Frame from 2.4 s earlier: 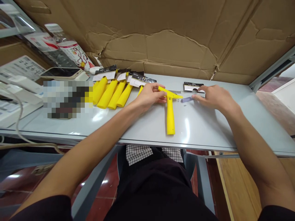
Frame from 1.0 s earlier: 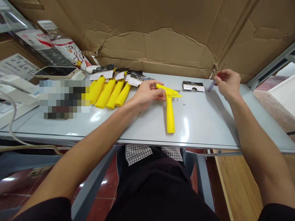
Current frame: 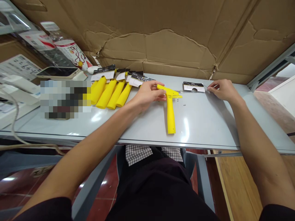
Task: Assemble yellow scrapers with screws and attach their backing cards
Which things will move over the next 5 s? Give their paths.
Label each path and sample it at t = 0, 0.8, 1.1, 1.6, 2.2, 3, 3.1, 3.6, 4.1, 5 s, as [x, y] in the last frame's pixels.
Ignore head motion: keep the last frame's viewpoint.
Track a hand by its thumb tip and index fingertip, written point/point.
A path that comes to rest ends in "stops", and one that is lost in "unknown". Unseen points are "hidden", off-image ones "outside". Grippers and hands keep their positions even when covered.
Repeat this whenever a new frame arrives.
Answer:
yellow scraper body: [171, 111] [170, 111] [170, 111] [170, 112] [178, 117] [179, 119] [177, 119] [176, 118] [174, 119] [174, 116]
small screwdriver with clear blue handle: [212, 90] [221, 96] stops
metal scraper blade: hidden [186, 93] [185, 96] [189, 98] [182, 91] [177, 96] [176, 95] [177, 94] [175, 95] [176, 92]
left hand: [166, 92]/[165, 86] [166, 93]/[165, 86] [167, 94]/[165, 87] [167, 94]/[166, 88] [176, 99]/[175, 92] [179, 101]/[178, 95] [178, 101]/[177, 93] [177, 96]/[176, 95] [173, 95]/[174, 97] [170, 92]/[169, 92]
right hand: [209, 88]/[209, 90] [191, 93]/[189, 94] [193, 98]/[191, 100] [194, 102]/[192, 99] [183, 96]/[184, 92] [179, 99]/[180, 96] [178, 99]/[180, 96] [179, 100]/[181, 94] [177, 100]/[180, 96] [180, 95]/[183, 96]

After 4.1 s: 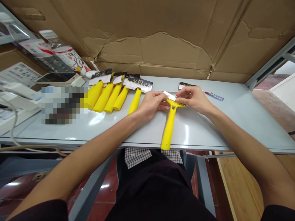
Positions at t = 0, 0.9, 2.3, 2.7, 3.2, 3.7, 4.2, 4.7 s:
yellow scraper body: [171, 121] [171, 118] [175, 117] [180, 113] [185, 107] [184, 108] [184, 108] [183, 110]
metal scraper blade: [171, 96] [172, 94] [173, 94] [176, 90] [182, 87] [181, 88] [181, 88] [179, 90]
yellow clamp plate: [167, 99] [167, 99] [167, 99] [167, 99] [167, 99] [169, 98] [165, 96] [169, 75]
left hand: [169, 97]/[170, 98] [166, 93]/[165, 94] [166, 95]/[161, 87] [168, 92]/[167, 85] [158, 89]/[162, 88] [164, 100]/[168, 97] [161, 94]/[166, 93] [163, 83]/[167, 80]
right hand: [173, 101]/[176, 97] [175, 97]/[179, 97] [178, 96]/[180, 92] [181, 93]/[185, 90] [189, 89]/[192, 87] [188, 91]/[190, 89] [186, 90]/[190, 88] [185, 91]/[188, 89]

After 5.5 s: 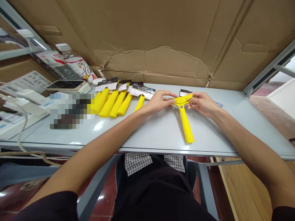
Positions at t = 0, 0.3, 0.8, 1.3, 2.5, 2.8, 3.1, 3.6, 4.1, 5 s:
left hand: [176, 101]/[178, 99] [176, 102]/[177, 99] [174, 102]/[176, 99] [173, 100]/[174, 97] [174, 97]/[174, 96] [172, 95]/[174, 96] [172, 96]/[173, 96] [172, 98]/[173, 94] [174, 95]/[173, 99] [173, 98]/[174, 101]

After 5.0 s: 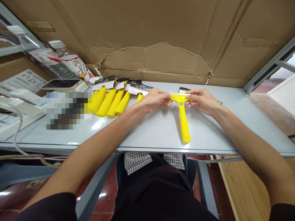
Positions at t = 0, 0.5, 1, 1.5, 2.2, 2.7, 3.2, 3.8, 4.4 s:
yellow scraper body: [183, 116] [183, 116] [183, 115] [184, 116] [177, 109] [174, 109] [175, 110] [185, 118] [187, 119]
metal scraper blade: [179, 94] [180, 94] [179, 93] [179, 94] [174, 87] [173, 86] [175, 88] hidden hidden
yellow clamp plate: [180, 98] [180, 98] [180, 97] [180, 98] [175, 91] [173, 90] [175, 92] [181, 99] [181, 100]
small metal screw: hidden hidden hidden hidden [182, 110] [179, 109] [181, 105] [182, 96] [179, 96]
left hand: [172, 96]/[173, 99] [172, 97]/[173, 99] [171, 95]/[173, 98] [172, 96]/[173, 100] [167, 91]/[168, 94] [164, 89]/[165, 92] [167, 92]/[167, 94] [175, 98]/[177, 102] [177, 99]/[178, 104]
right hand: [186, 97]/[185, 95] [186, 97]/[186, 94] [185, 98]/[187, 94] [185, 97]/[186, 94] [185, 102]/[184, 101] [179, 107]/[174, 109] [183, 105]/[181, 107] [185, 95]/[184, 97] [180, 97]/[179, 99]

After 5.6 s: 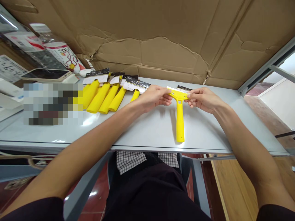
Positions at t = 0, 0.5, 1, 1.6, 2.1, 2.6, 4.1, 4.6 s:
yellow scraper body: [180, 114] [179, 115] [174, 114] [165, 109] [161, 106] [157, 100] [162, 105] [165, 111]
metal scraper blade: [178, 90] [178, 91] [176, 91] hidden hidden [173, 78] [177, 83] hidden
yellow clamp plate: [179, 95] [178, 96] [177, 95] [176, 93] [175, 90] [171, 82] [175, 88] [176, 94]
small metal screw: [173, 95] [172, 96] [172, 93] hidden hidden [167, 79] [172, 86] [173, 93]
small metal screw: hidden hidden hidden hidden [177, 103] [175, 108] [182, 94] [182, 99]
left hand: [172, 91]/[172, 96] [171, 94]/[171, 98] [170, 91]/[172, 94] [174, 104]/[176, 100] [171, 103]/[173, 97] [167, 94]/[165, 91] [172, 102]/[173, 100] [175, 105]/[174, 103]
right hand: [184, 97]/[186, 98] [183, 97]/[183, 97] [180, 97]/[183, 100] [179, 96]/[180, 98] [183, 85]/[182, 95] [178, 110]/[175, 110] [180, 95]/[179, 96] [182, 101]/[183, 92]

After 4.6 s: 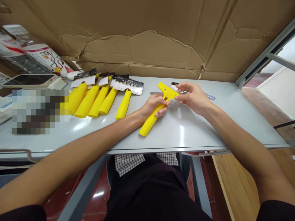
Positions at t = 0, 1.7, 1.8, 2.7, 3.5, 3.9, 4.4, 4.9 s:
small screwdriver with clear blue handle: [209, 96] [201, 80] [201, 81] [189, 77] [184, 83] [184, 88] [182, 92] [183, 92]
yellow clamp plate: [168, 91] [166, 90] [167, 89] [163, 88] stops
small metal screw: [165, 90] [162, 88] [163, 88] [159, 85] stops
small metal screw: [175, 96] [172, 94] [172, 94] [169, 92] stops
left hand: [168, 103]/[167, 101] [166, 101]/[164, 99] [166, 101]/[164, 99] [163, 97]/[161, 95] stops
right hand: [175, 99]/[176, 89] [199, 80]/[200, 73] [197, 81]/[199, 77] [189, 80]/[189, 77] [182, 84]/[185, 86] [183, 90]/[186, 92] [183, 96]/[182, 96] [181, 95]/[181, 96]

